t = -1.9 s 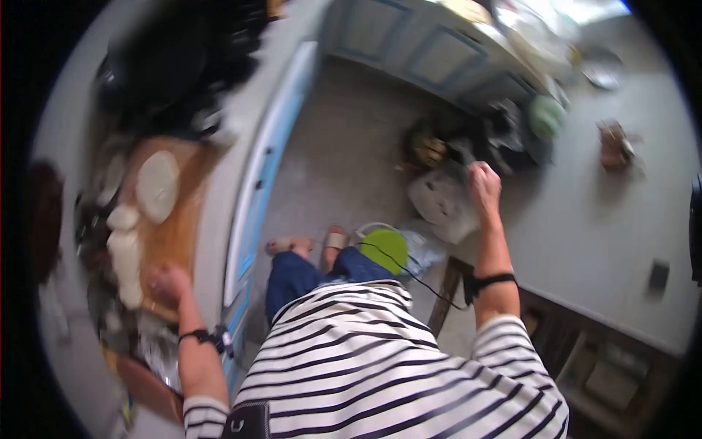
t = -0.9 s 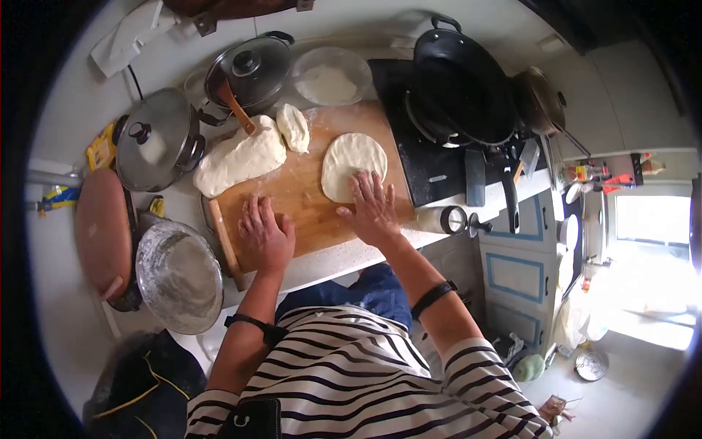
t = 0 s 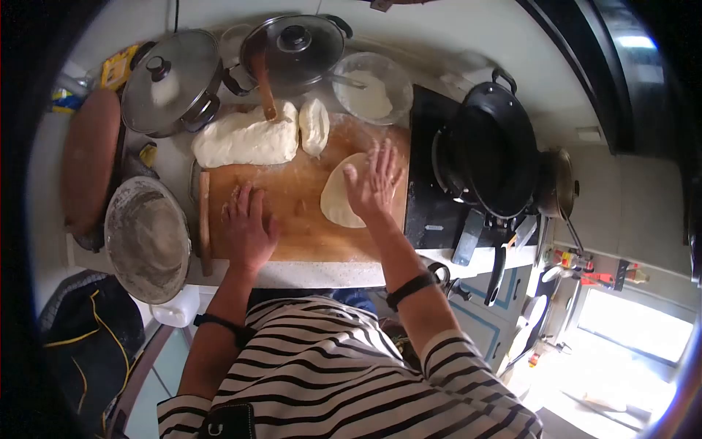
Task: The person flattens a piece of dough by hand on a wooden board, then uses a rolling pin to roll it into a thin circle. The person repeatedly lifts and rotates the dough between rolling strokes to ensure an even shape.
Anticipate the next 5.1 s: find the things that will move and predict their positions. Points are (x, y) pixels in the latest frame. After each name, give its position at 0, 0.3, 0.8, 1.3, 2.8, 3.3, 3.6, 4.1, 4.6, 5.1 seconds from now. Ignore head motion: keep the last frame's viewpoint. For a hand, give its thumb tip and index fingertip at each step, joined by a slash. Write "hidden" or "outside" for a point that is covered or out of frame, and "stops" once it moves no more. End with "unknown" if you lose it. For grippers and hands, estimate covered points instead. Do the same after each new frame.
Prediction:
flat round piece of dough: (353, 191) (353, 192) (355, 191) (357, 191) (348, 204) (364, 240) (347, 210) (337, 212) (334, 209) (332, 208)
left hand: (272, 218)/(260, 192) (270, 218)/(259, 192) (270, 218)/(258, 192) (270, 218)/(259, 192) (330, 210)/(326, 174) (337, 223)/(333, 217) (314, 242)/(317, 237) (317, 235)/(317, 203) (274, 223)/(267, 195) (272, 222)/(266, 195)
right hand: (344, 166)/(375, 141) (366, 148)/(402, 131) (343, 165)/(373, 140) (323, 184)/(353, 152) (360, 202)/(364, 193) (400, 240)/(406, 226) (385, 245)/(384, 236) (325, 228)/(346, 195) (298, 218)/(317, 182) (302, 208)/(326, 170)

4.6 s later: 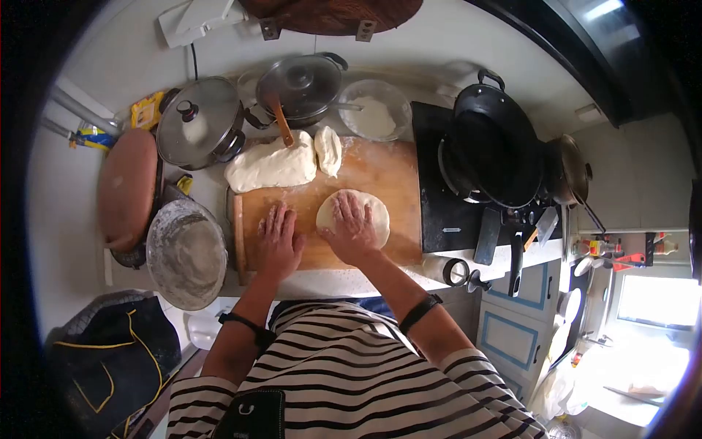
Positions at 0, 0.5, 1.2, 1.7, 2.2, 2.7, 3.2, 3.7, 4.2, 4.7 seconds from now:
right hand: (322, 230)/(336, 198) (325, 220)/(342, 186) (340, 226)/(360, 195) (350, 229)/(373, 199) (354, 247)/(377, 217) (351, 279)/(370, 242) (335, 284)/(347, 249) (311, 262)/(323, 222) (307, 256)/(318, 216) (324, 281)/(332, 242)

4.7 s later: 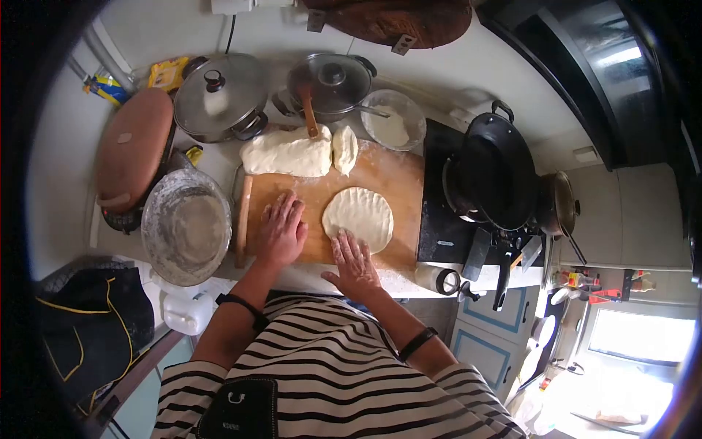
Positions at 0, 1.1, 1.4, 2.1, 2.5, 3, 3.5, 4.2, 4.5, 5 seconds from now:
left hand: (304, 225)/(301, 203) (303, 226)/(302, 204) (304, 226)/(303, 203) (304, 226)/(301, 203) (304, 226)/(301, 204) (303, 225)/(300, 203) (304, 224)/(301, 203) (304, 225)/(301, 204) (309, 223)/(306, 200) (339, 201)/(333, 189)
right hand: (322, 274)/(336, 237) (359, 269)/(380, 236) (363, 259)/(386, 230) (334, 273)/(354, 239) (313, 262)/(328, 225) unknown

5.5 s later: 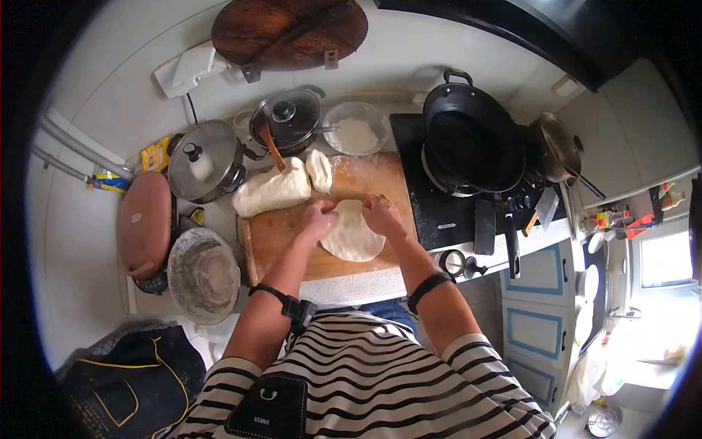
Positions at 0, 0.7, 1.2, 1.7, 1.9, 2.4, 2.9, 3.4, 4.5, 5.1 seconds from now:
flat round piece of dough: (352, 230) (355, 231) (359, 187) (353, 224) (353, 223) (353, 224) (353, 224) (351, 224) hidden (352, 224)
left hand: (337, 213)/(331, 205) (346, 217)/(341, 212) (329, 208)/(327, 201) (336, 246)/(333, 227) (337, 251)/(331, 228) (332, 250)/(330, 230) (320, 244)/(321, 227) (317, 248)/(315, 223) (317, 242)/(319, 228) (317, 243)/(319, 229)
right hand: (364, 206)/(366, 203) (357, 212)/(363, 207) (383, 198)/(387, 194) (358, 249)/(366, 223) (356, 264)/(369, 232) (350, 279)/(364, 244) (333, 279)/(345, 242) (324, 258)/(326, 226) unknown

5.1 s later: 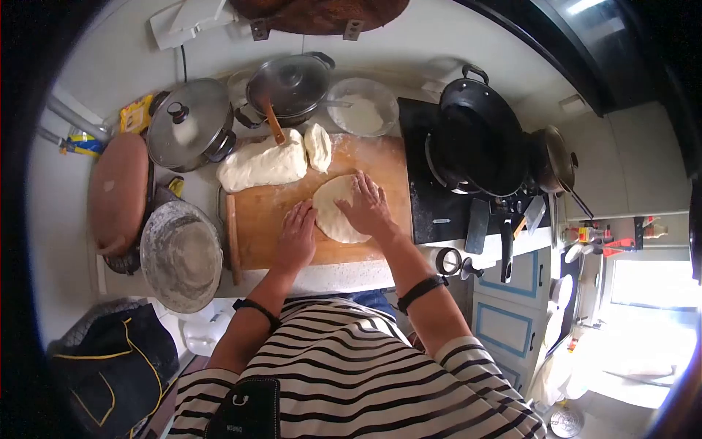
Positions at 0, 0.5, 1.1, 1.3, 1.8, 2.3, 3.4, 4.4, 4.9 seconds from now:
left hand: (310, 226)/(314, 212) (309, 225)/(314, 209) (310, 224)/(315, 209) (310, 227)/(315, 212) (310, 226)/(315, 209) (311, 227)/(315, 211) (306, 224)/(304, 199) stops
right hand: (336, 205)/(356, 177) (343, 210)/(366, 182) (354, 218)/(379, 189) (357, 226)/(381, 198) (356, 247)/(379, 218) (349, 272)/(367, 237) (319, 233)/(316, 205) (316, 213)/(329, 182) (333, 206)/(351, 174)

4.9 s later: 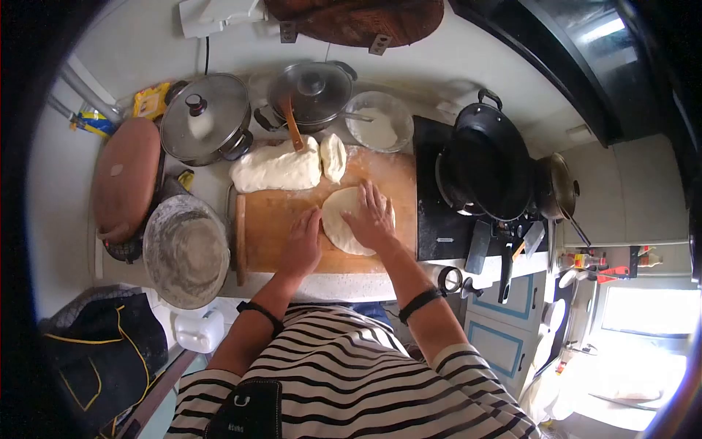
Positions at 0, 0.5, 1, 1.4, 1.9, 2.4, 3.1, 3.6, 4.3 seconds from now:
flat round piece of dough: (358, 221) (357, 221) (358, 220) (361, 221) (361, 221) (361, 221) (362, 221) (358, 221) (372, 234)
left hand: (316, 231)/(318, 211) (316, 233)/(319, 213) (324, 233)/(322, 209) (327, 220)/(328, 198) (319, 221)/(326, 202) (319, 223)/(324, 205) (328, 221)/(329, 199) (335, 200)/(330, 196) (342, 213)/(339, 210)
right hand: (343, 216)/(363, 187) (353, 217)/(376, 191) (376, 216)/(390, 196) (345, 236)/(367, 205) unknown

